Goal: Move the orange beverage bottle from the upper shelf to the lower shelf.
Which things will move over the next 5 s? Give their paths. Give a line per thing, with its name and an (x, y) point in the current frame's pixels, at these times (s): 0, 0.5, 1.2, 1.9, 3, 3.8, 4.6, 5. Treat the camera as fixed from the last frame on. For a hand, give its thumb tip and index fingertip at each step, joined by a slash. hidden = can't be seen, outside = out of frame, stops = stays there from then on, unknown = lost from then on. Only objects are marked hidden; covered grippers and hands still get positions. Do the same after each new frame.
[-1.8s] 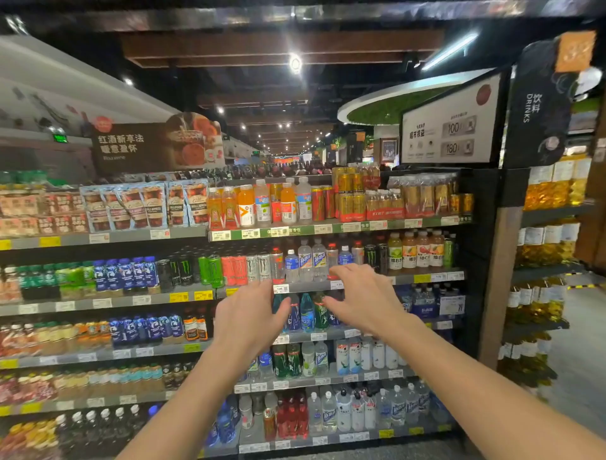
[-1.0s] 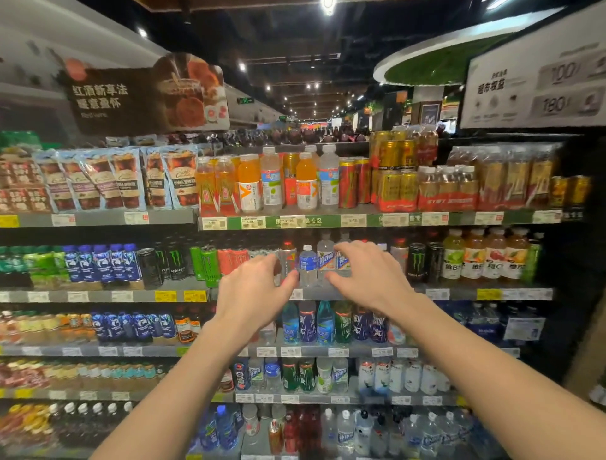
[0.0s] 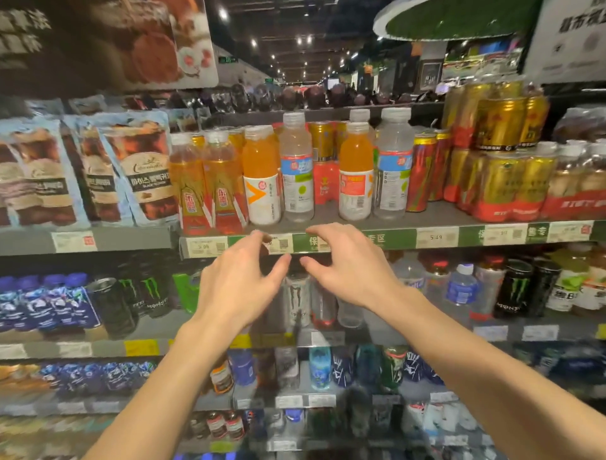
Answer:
orange drink bottle with red and white label: (356, 174) (356, 174) (356, 174) (355, 174) (364, 203) (380, 308) (359, 305) (348, 301)
red-capped bottle with silver label: (323, 304) (323, 304) (323, 304) (323, 304) (323, 304) (323, 304) (325, 299) (304, 323)
left hand: (289, 249)/(270, 243) (296, 219)/(279, 209) (278, 195)/(269, 189) (333, 202)/(322, 192) (364, 246)/(352, 203) (346, 305)/(330, 297) (337, 297)/(329, 281) (316, 298)/(308, 290)
right hand: (302, 255)/(308, 223) (300, 215)/(300, 185) (272, 180)/(270, 152) (347, 164)/(354, 126) (342, 198)/(359, 150) (369, 316)/(379, 277) (347, 310)/(360, 270) (336, 307)/(346, 267)

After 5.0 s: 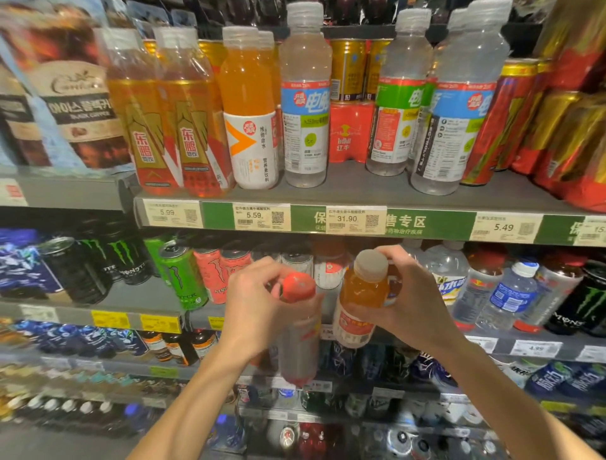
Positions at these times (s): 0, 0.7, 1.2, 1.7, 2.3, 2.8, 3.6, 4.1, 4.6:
orange drink bottle with red and white label: (361, 300) (330, 279) (332, 270) (331, 273) stops
red-capped bottle with silver label: (298, 327) (280, 334) (287, 307) (335, 314) (587, 384) outside outside outside outside
left hand: (317, 297)/(307, 286) (311, 310)/(293, 295) (320, 287)/(301, 271) (369, 284)/(352, 266) (588, 380)/(540, 309) outside outside outside outside
right hand: (343, 310)/(363, 257) (319, 291)/(331, 252) (318, 269)/(340, 258) (327, 343)/(342, 292) (517, 392)/(520, 334) outside outside outside outside

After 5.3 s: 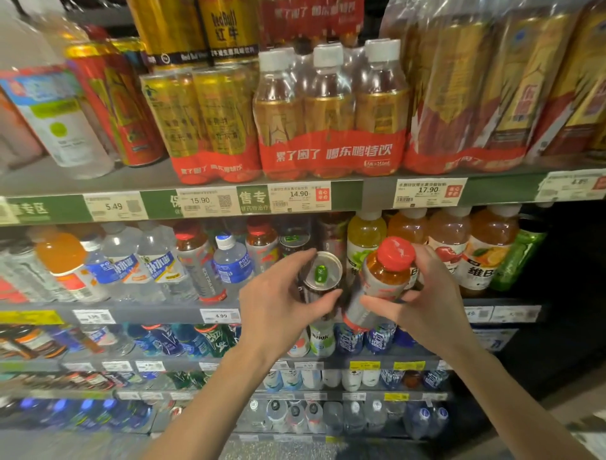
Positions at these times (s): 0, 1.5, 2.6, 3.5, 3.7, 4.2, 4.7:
red-capped bottle with silver label: (379, 285) (296, 257) hidden hidden hidden hidden hidden
black Monster energy can: (321, 289) (245, 288) outside outside outside outside outside
left hand: (338, 292)/(318, 253) (257, 282)/(234, 237) (3, 362)/outside outside outside outside outside
right hand: (358, 304)/(382, 250) (304, 266)/(337, 239) outside outside outside outside outside

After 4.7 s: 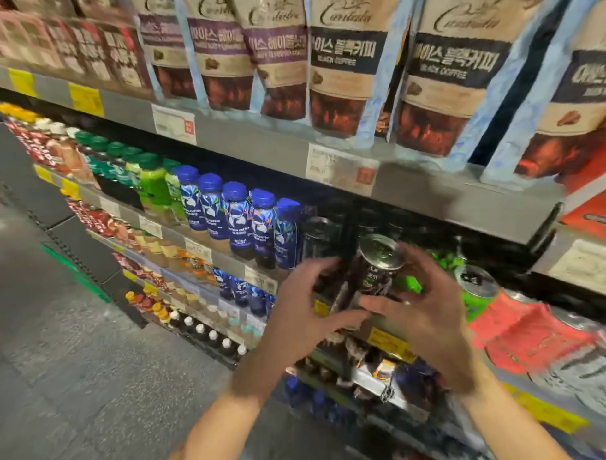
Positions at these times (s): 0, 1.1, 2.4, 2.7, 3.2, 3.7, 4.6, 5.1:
black Monster energy can: (367, 282) (351, 263) stops
left hand: (366, 312)/(340, 263) (333, 304)/(333, 281) outside outside outside outside unknown
right hand: (359, 305)/(387, 252) (334, 273)/(366, 239) outside outside unknown

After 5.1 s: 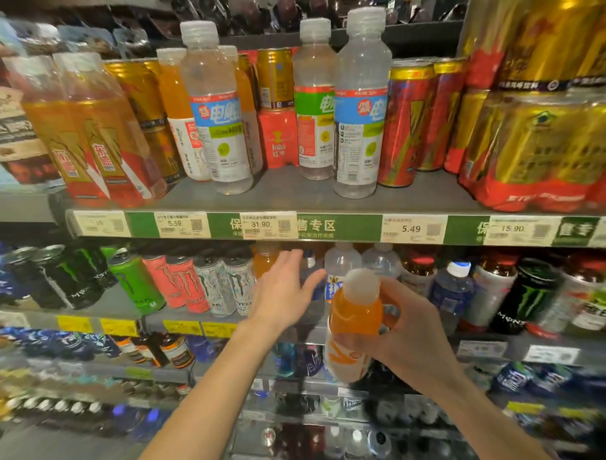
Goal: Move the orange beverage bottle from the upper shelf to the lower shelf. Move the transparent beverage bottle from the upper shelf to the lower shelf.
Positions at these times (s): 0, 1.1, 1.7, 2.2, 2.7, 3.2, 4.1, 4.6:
orange drink bottle with white V label: (353, 325) (308, 291) (303, 283) (304, 285) (309, 279) stops
small Pocari Sweat bottle with blue label: (312, 273) (246, 332) (252, 344) (249, 328) (342, 343) (594, 360) outside outside
left hand: (321, 271)/(304, 264) (241, 306)/(257, 290) (254, 318)/(269, 295) (254, 305)/(268, 280) (340, 314)/(358, 284) outside/(550, 304) outside outside
right hand: (334, 345)/(350, 284) (289, 301)/(306, 254) (299, 281)/(307, 252) (306, 273)/(314, 266) (321, 359)/(339, 300) (563, 378)/(576, 324) outside outside

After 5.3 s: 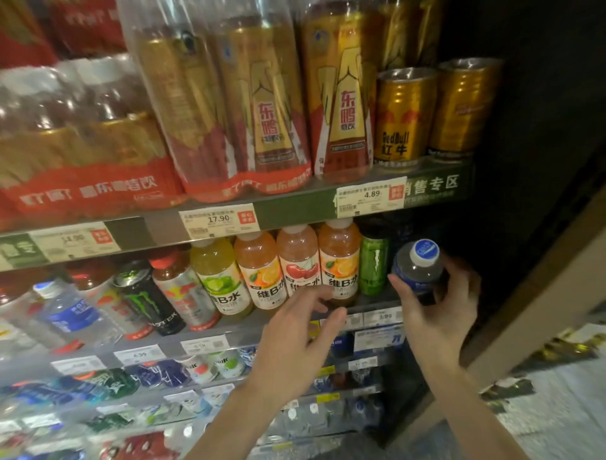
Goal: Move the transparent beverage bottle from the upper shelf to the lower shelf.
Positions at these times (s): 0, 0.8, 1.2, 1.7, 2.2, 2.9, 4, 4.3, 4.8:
small Pocari Sweat bottle with blue label: (418, 270) (408, 252) (403, 254) (390, 262) hidden hidden hidden hidden hidden
left hand: (343, 308)/(338, 292) (329, 319)/(325, 301) (312, 323)/(307, 304) (206, 324)/(206, 322) outside outside outside outside outside
right hand: (392, 280)/(436, 257) (393, 259)/(425, 242) (403, 278)/(421, 251) (280, 322)/(273, 308) (49, 384)/(48, 358) outside outside outside outside

